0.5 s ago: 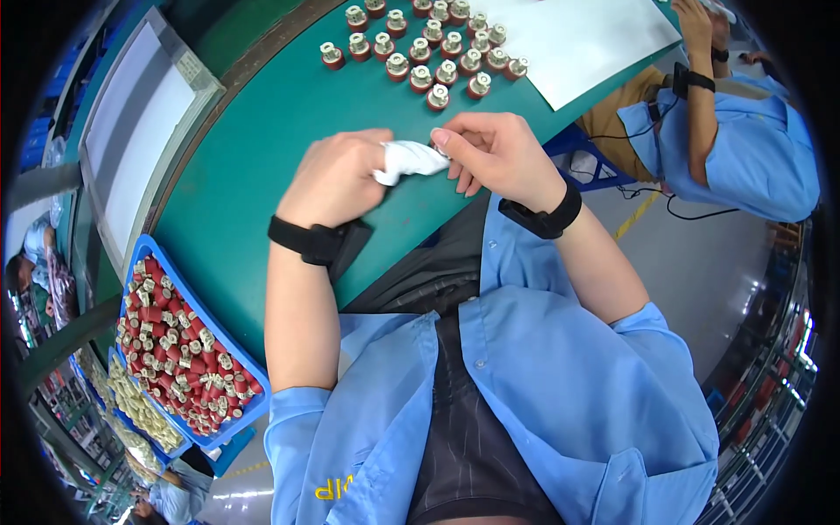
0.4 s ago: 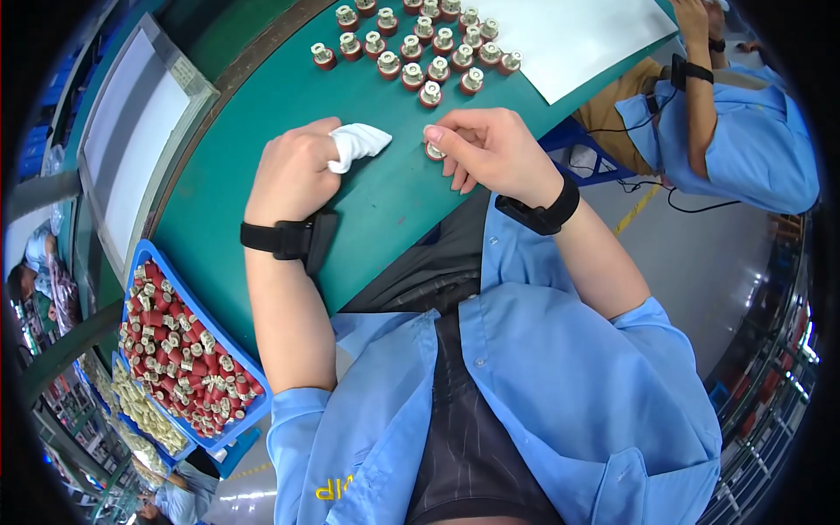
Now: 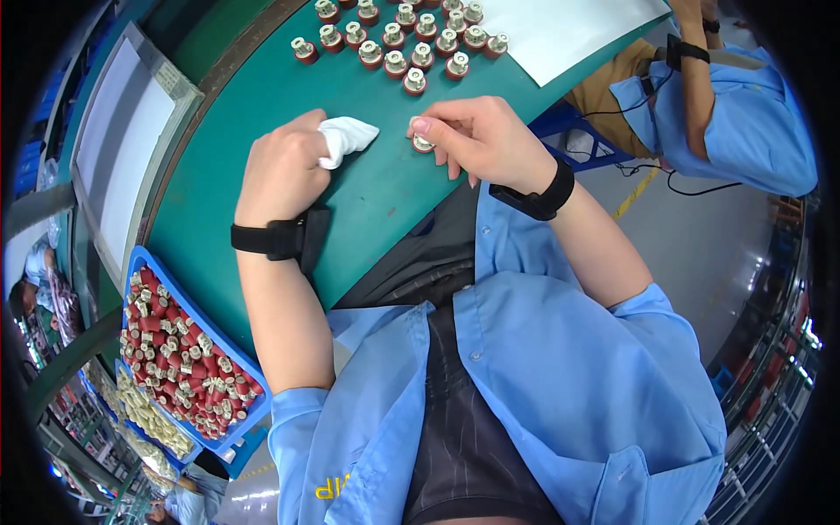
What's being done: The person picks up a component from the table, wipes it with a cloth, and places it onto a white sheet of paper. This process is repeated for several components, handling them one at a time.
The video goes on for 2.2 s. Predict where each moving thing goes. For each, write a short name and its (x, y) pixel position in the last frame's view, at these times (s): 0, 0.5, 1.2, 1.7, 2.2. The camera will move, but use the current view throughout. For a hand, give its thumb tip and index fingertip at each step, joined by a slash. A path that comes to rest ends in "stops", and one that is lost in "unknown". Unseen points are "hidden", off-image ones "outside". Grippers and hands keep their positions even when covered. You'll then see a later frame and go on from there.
white cloth: (345, 138) (383, 153) (398, 160) (388, 157) (408, 158)
left hand: (327, 152)/(335, 148) (362, 160)/(371, 163) (370, 169)/(379, 168) (364, 163)/(382, 162) (364, 161)/(382, 163)

